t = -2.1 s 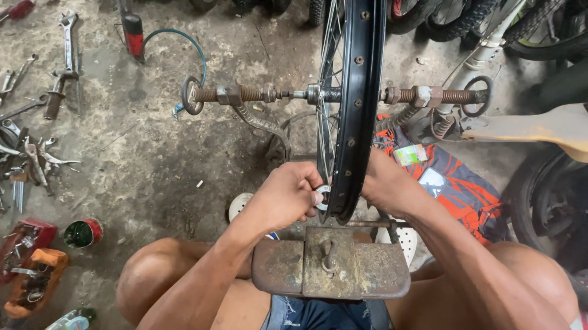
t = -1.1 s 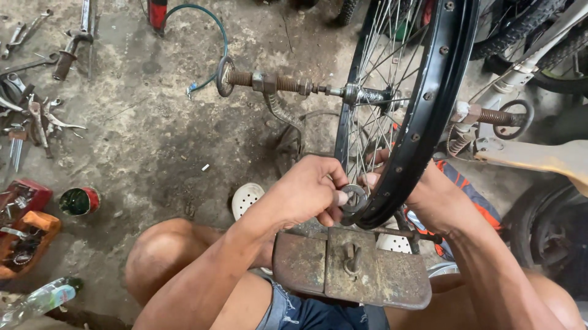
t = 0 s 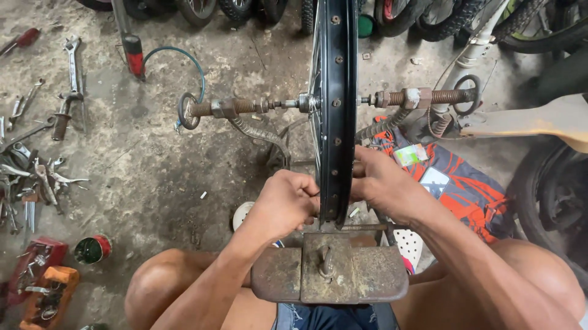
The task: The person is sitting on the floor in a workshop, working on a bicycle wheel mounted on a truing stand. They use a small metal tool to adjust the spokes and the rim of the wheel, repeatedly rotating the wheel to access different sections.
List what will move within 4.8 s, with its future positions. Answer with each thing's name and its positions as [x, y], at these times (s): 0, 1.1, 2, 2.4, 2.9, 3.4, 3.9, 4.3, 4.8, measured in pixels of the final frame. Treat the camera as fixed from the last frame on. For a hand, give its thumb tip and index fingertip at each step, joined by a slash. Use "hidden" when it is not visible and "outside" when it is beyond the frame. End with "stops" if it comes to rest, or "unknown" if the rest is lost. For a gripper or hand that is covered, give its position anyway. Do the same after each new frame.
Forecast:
left hand: [321, 204]/[319, 208] [327, 198]/[311, 202] [325, 206]/[328, 208] [322, 200]/[321, 201] [324, 201]/[322, 200] [315, 202]/[320, 200] [309, 203]/[314, 202] [309, 205]/[314, 202] [334, 196]/[318, 210]
right hand: [339, 191]/[325, 167] [333, 194]/[329, 183] [329, 195]/[329, 189] [337, 194]/[328, 185] [335, 191]/[330, 182] [330, 190]/[324, 170] [331, 189]/[326, 174] [333, 191]/[321, 168] [335, 192]/[322, 170]

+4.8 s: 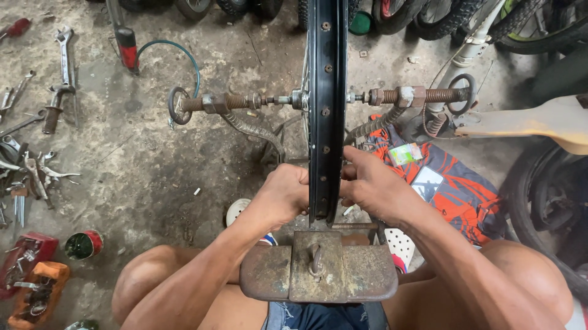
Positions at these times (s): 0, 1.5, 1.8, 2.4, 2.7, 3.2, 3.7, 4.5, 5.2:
round metal spoke wrench: hidden [294, 166] [295, 168] [299, 196] [304, 199] [301, 192] [311, 201] [314, 204] hidden
left hand: [333, 192]/[317, 206] [291, 163]/[287, 166] [292, 165]/[289, 166] [300, 192]/[292, 194] [307, 197]/[299, 197] [302, 191]/[293, 190] [311, 201]/[306, 200] [313, 206]/[323, 204] [323, 204]/[321, 207]
right hand: [334, 188]/[321, 166] [337, 153]/[331, 156] [326, 168]/[321, 165] [327, 183]/[321, 157] [328, 185]/[317, 158] [335, 188]/[322, 164] [331, 189]/[319, 168] [333, 188]/[322, 166] [331, 192]/[323, 172]

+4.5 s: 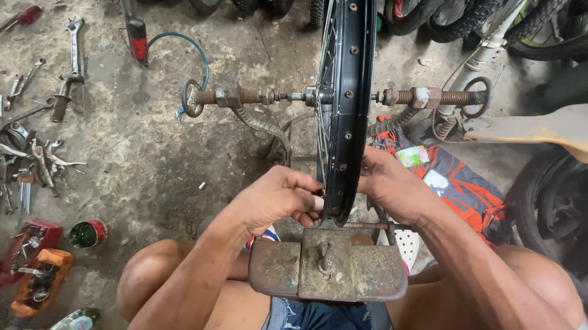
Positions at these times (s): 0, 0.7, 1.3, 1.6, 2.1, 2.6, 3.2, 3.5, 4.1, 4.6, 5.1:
left hand: [319, 204]/[329, 202] [329, 202]/[327, 205] [328, 199]/[318, 198] [327, 198]/[324, 204] [330, 196]/[325, 204] [330, 195]/[322, 198] [329, 197]/[320, 199] [328, 198]/[317, 199] [330, 193]/[321, 198] [335, 198]/[318, 202] [327, 204]/[322, 198]

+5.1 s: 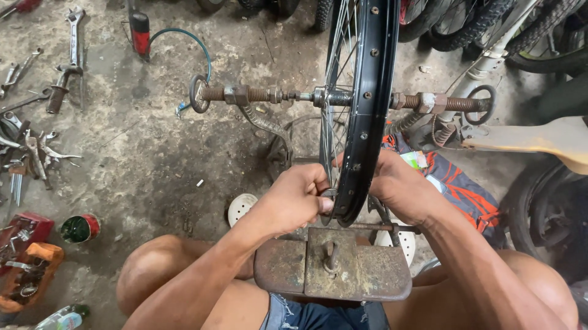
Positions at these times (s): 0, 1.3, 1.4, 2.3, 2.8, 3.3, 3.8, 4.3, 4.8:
round metal spoke wrench: [327, 201] [317, 161] [317, 162] [325, 195] [331, 198] [330, 197] [331, 197] [331, 196] hidden
left hand: [330, 203]/[325, 197] [314, 161]/[309, 161] [314, 163]/[310, 161] [323, 195]/[317, 194] [328, 199]/[324, 195] [321, 199]/[331, 197] [334, 198]/[339, 195] [332, 194]/[339, 198] [328, 198]/[332, 199]
right hand: [350, 189]/[338, 167] [351, 178]/[342, 167] [347, 177]/[340, 169] [344, 176]/[345, 177] [350, 180]/[348, 177] [352, 181]/[345, 182] [351, 185]/[342, 183] [345, 186]/[339, 185] [351, 175]/[339, 185]

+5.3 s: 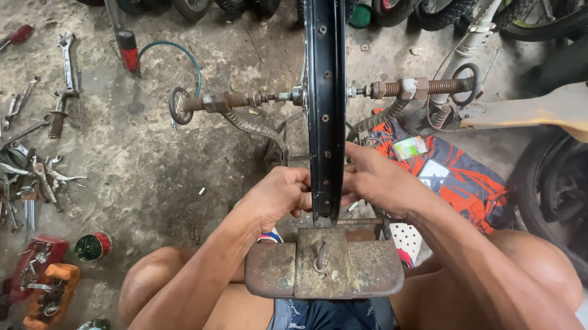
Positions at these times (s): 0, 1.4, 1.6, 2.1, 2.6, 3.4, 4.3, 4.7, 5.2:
round metal spoke wrench: hidden hidden hidden hidden hidden [272, 157] [263, 149] stops
left hand: [315, 199]/[320, 196] [310, 197]/[321, 196] [320, 192]/[318, 199] [326, 195]/[312, 199] [306, 209]/[310, 205] [269, 157]/[266, 154] [257, 151]/[255, 146] stops
right hand: [331, 185]/[318, 164] [330, 189]/[320, 168] [330, 188]/[320, 168] [327, 188]/[319, 164] [326, 189]/[320, 164] [329, 169]/[329, 144] [344, 207]/[341, 183] [339, 227]/[353, 217] [343, 207]/[345, 191]

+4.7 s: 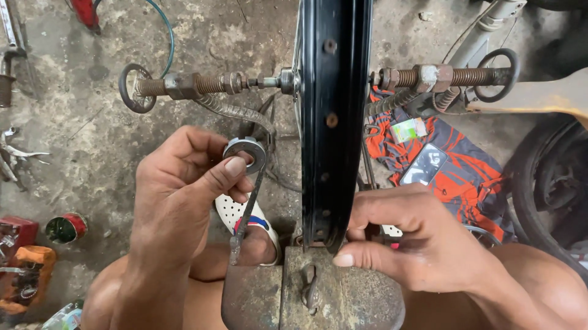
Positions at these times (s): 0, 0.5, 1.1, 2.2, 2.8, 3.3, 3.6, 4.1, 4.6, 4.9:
black-rimmed bicycle wheel: [333, 101] [338, 103] [333, 102] [337, 107] [333, 105] [332, 105] [330, 105] [332, 105] [335, 105] [357, 103]
round metal spoke wrench: [244, 155] [243, 157] [240, 158] [239, 158] [239, 157] [239, 158] [239, 157] [253, 171] [299, 225] [290, 219]
left hand: [237, 162]/[234, 153] [235, 162]/[232, 153] [232, 162]/[229, 153] [230, 163]/[227, 153] [230, 162]/[226, 152] [229, 162]/[227, 153] [231, 162]/[226, 152] [245, 174]/[244, 165] [297, 222]/[291, 222] [290, 217]/[281, 218]
right hand: [343, 261]/[361, 245] [352, 248]/[354, 221] [374, 258]/[360, 213] [354, 243]/[354, 228] [352, 265]/[365, 236] [349, 261]/[374, 248] [354, 242]/[347, 224] [365, 184]/[363, 182] [324, 216]/[316, 199] [340, 214]/[322, 183]

